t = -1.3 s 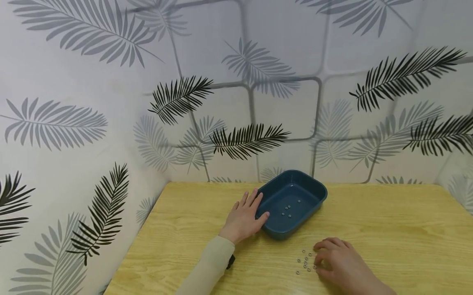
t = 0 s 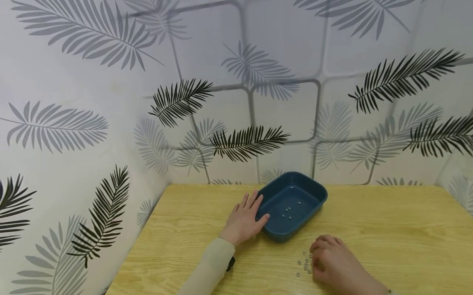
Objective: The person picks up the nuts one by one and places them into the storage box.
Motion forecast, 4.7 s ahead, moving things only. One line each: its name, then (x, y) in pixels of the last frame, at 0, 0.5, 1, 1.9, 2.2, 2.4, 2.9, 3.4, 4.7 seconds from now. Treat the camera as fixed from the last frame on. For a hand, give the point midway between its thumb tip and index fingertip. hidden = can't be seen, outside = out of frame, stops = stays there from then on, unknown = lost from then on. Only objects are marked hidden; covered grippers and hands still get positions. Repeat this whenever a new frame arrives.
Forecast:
small silver nut: (313, 265) (314, 259) (312, 251) (309, 234) (308, 225) (306, 219) (303, 212) (298, 203) (290, 201)
right hand: (310, 257) (310, 252) (308, 244) (306, 228) (304, 221) (302, 217) (299, 209) (295, 201) (287, 198)

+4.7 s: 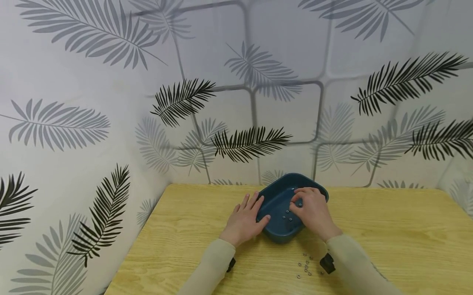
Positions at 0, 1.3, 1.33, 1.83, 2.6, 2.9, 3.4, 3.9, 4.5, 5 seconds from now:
small silver nut: (291, 202) (280, 223) stops
right hand: (288, 200) (284, 203) (284, 203) (283, 207) (287, 212) (290, 215) (296, 220) (303, 227) (310, 235) (312, 243)

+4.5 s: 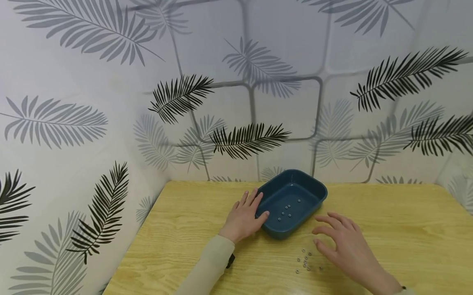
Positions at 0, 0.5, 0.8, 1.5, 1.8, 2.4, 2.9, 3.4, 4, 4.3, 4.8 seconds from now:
small silver nut: (306, 258) (306, 258) (306, 258) (306, 258) (306, 258) (306, 259) (306, 259) (306, 255) (308, 246) (308, 242) (306, 235)
right hand: (309, 231) (311, 239) (308, 243) (302, 250) (301, 251) (302, 252) (303, 251) (304, 249) (306, 240) (305, 236) (303, 230)

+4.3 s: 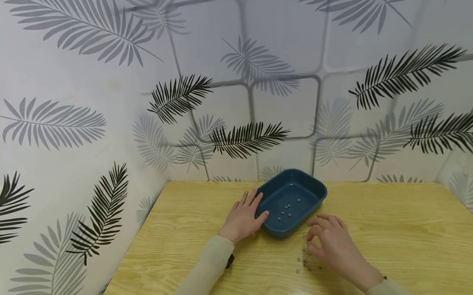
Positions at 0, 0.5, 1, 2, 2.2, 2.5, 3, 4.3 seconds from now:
small silver nut: (307, 241) (305, 235) (304, 227) (301, 211) (300, 209) (298, 203) (295, 198) (287, 200)
right hand: (305, 235) (303, 229) (302, 222) (298, 208) (297, 205) (295, 202) (292, 196) (284, 197)

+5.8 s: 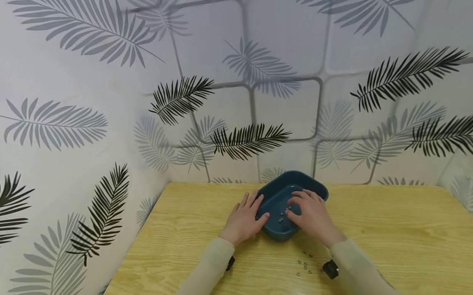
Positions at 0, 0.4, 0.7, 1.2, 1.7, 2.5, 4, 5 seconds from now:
right hand: (284, 204) (286, 207) (289, 210) (291, 215) (294, 219) (307, 233) (310, 262) (314, 260)

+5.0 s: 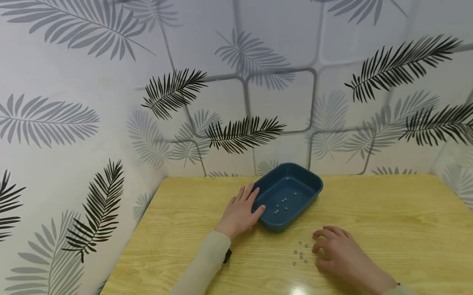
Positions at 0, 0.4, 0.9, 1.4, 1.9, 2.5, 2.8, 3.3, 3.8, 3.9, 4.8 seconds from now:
small silver nut: (306, 245) (306, 245) (306, 245) (306, 245) (305, 245) (305, 245) (306, 244) (307, 238) (305, 229) (305, 228) (295, 199)
right hand: (309, 250) (313, 247) (307, 240) (304, 239) (300, 238) (302, 238) (303, 238) (304, 232) (302, 224) (302, 222) (292, 197)

